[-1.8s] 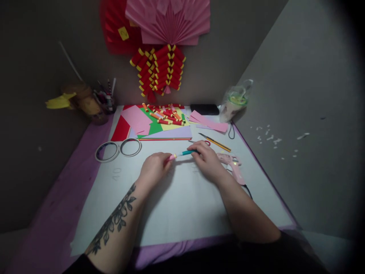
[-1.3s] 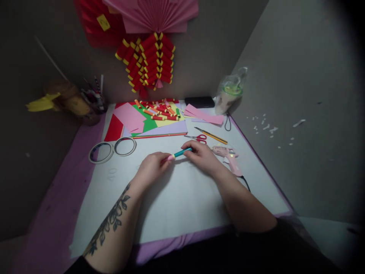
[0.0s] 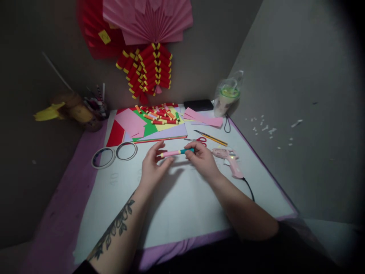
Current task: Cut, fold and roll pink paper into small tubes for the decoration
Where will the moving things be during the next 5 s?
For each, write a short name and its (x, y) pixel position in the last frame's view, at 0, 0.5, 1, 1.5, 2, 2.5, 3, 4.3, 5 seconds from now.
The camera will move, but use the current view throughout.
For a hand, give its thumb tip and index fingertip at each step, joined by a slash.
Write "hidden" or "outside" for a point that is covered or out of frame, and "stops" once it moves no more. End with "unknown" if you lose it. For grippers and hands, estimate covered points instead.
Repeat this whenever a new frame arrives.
teal pen-shaped tool: (186, 151) (184, 154) (184, 154) (184, 153) (185, 155) (186, 156) (185, 155) (177, 161) (174, 164)
left hand: (171, 157)/(165, 144) (176, 162)/(163, 142) (177, 163)/(159, 139) (176, 162)/(159, 139) (176, 160)/(161, 141) (177, 161)/(163, 144) (176, 160)/(163, 144) (168, 154)/(159, 143) (170, 154)/(163, 145)
right hand: (185, 151)/(186, 149) (183, 155)/(183, 151) (182, 155)/(182, 152) (181, 155)/(181, 151) (179, 159)/(180, 154) (179, 160)/(181, 155) (178, 160)/(181, 153) (173, 165)/(174, 159) (171, 168)/(172, 168)

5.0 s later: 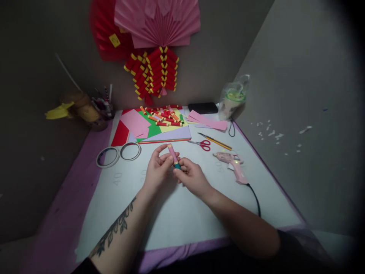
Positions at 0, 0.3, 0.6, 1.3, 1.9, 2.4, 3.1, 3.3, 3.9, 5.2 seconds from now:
pink paper tube with yellow ends: (173, 154) (172, 155) (172, 156) (173, 154) (175, 151) (175, 152) (177, 155) (181, 154) (181, 151) (172, 162)
left hand: (174, 156)/(167, 147) (172, 155)/(165, 148) (172, 156)/(164, 148) (176, 158)/(169, 147) (177, 159)/(167, 146) (178, 160)/(167, 152) (180, 161)/(168, 147) (181, 161)/(169, 145) (168, 154)/(170, 160) (168, 156)/(167, 149)
right hand: (174, 170)/(176, 170) (172, 171)/(176, 171) (172, 171)/(176, 172) (171, 170)/(171, 167) (172, 169)/(174, 167) (172, 170)/(173, 170) (172, 170)/(171, 168) (171, 170)/(170, 167) (173, 169)/(173, 169) (172, 176)/(169, 173)

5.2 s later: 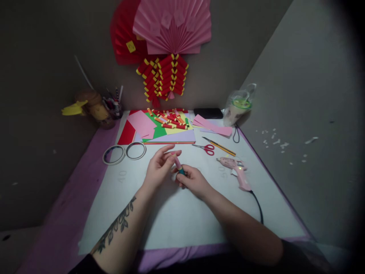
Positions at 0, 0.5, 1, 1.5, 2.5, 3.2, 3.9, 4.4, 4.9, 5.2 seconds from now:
pink paper tube with yellow ends: (177, 163) (175, 159) (178, 158) (177, 156) (171, 149) (185, 157) (186, 156) (185, 158) (181, 159) (179, 161)
teal pen-shaped tool: (182, 172) (186, 167) (191, 163) (190, 161) (187, 153) (187, 150) stops
left hand: (174, 156)/(174, 150) (169, 156)/(168, 156) (171, 158)/(170, 157) (170, 154)/(170, 154) (166, 151)/(164, 153) (178, 163)/(178, 162) (177, 161)/(178, 156) (179, 159)/(178, 154) (180, 160)/(178, 158) (180, 162)/(178, 160)
right hand: (176, 177)/(173, 173) (182, 169)/(179, 164) (187, 164)/(186, 161) (187, 163)/(187, 161) (191, 158)/(191, 150) (194, 157)/(195, 157) (194, 159)/(196, 156) (191, 158)/(192, 155) (187, 159)/(188, 157) (184, 162)/(185, 159)

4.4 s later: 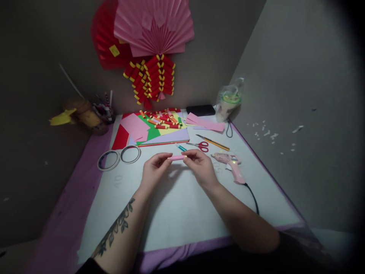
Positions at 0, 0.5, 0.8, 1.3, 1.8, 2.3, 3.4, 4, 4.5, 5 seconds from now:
pink paper tube with yellow ends: (177, 158) (174, 160) (173, 162) (171, 163) (174, 159) (174, 157) (163, 155) (158, 151) (149, 155) (149, 155)
left hand: (172, 159)/(171, 155) (173, 161)/(172, 158) (173, 162)/(172, 160) (171, 162)/(171, 160) (172, 159)/(171, 159) (168, 157)/(168, 156) (158, 154)/(160, 150) (140, 148)/(140, 146) (124, 153)/(120, 151) (124, 152)/(121, 151)
right hand: (183, 158)/(184, 154) (180, 159)/(181, 157) (177, 162)/(178, 159) (175, 162)/(176, 160) (176, 160)/(177, 158) (180, 156)/(179, 154) (170, 157)/(170, 153) (164, 151)/(164, 149) (155, 163)/(158, 162) (157, 154)/(156, 157)

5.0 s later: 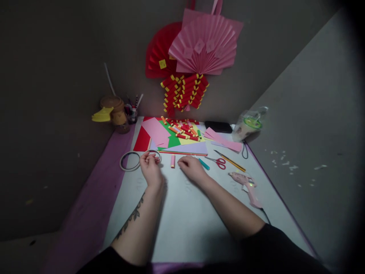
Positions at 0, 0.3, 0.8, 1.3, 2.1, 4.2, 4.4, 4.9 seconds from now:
small pink paper piece: hidden hidden (162, 143) (178, 155) hidden (140, 147) (140, 147) (142, 144)
pink paper strip: hidden hidden (161, 142) (182, 153) (203, 146) hidden (167, 125) (167, 125)
left hand: (153, 156)/(149, 154) (154, 156)/(155, 154) (155, 155)/(155, 153) (175, 157)/(175, 160) unknown
right hand: (180, 163)/(178, 165) (169, 146)/(168, 144) (168, 146)/(167, 143) (183, 154)/(184, 155) (198, 148)/(198, 152) unknown

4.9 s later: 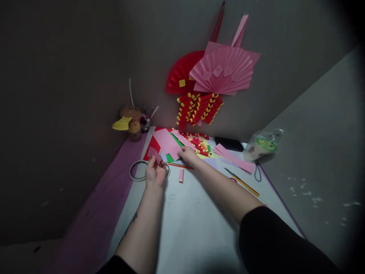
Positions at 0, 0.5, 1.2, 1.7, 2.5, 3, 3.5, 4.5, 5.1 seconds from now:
large pink paper sheet: (166, 141) (166, 141) (166, 138) (164, 142) (160, 150) (193, 162) (226, 178) (221, 181) (219, 181)
small pink paper piece: (155, 154) (161, 157) (155, 156) (163, 161) (161, 158) (192, 171) hidden hidden hidden
pink paper strip: (182, 139) (182, 139) hidden hidden (213, 150) hidden hidden hidden hidden
small pink paper rectangle: (175, 153) (165, 155) (158, 154) (167, 160) (164, 157) (198, 173) hidden hidden hidden
left hand: (157, 155)/(155, 158) (164, 158)/(160, 155) (156, 157)/(154, 156) (163, 158)/(160, 160) (157, 155)/(157, 151) (187, 165)/(183, 168) (207, 184)/(203, 181) unknown
right hand: (178, 155)/(179, 155) (173, 151)/(171, 153) (178, 148)/(176, 145) unknown

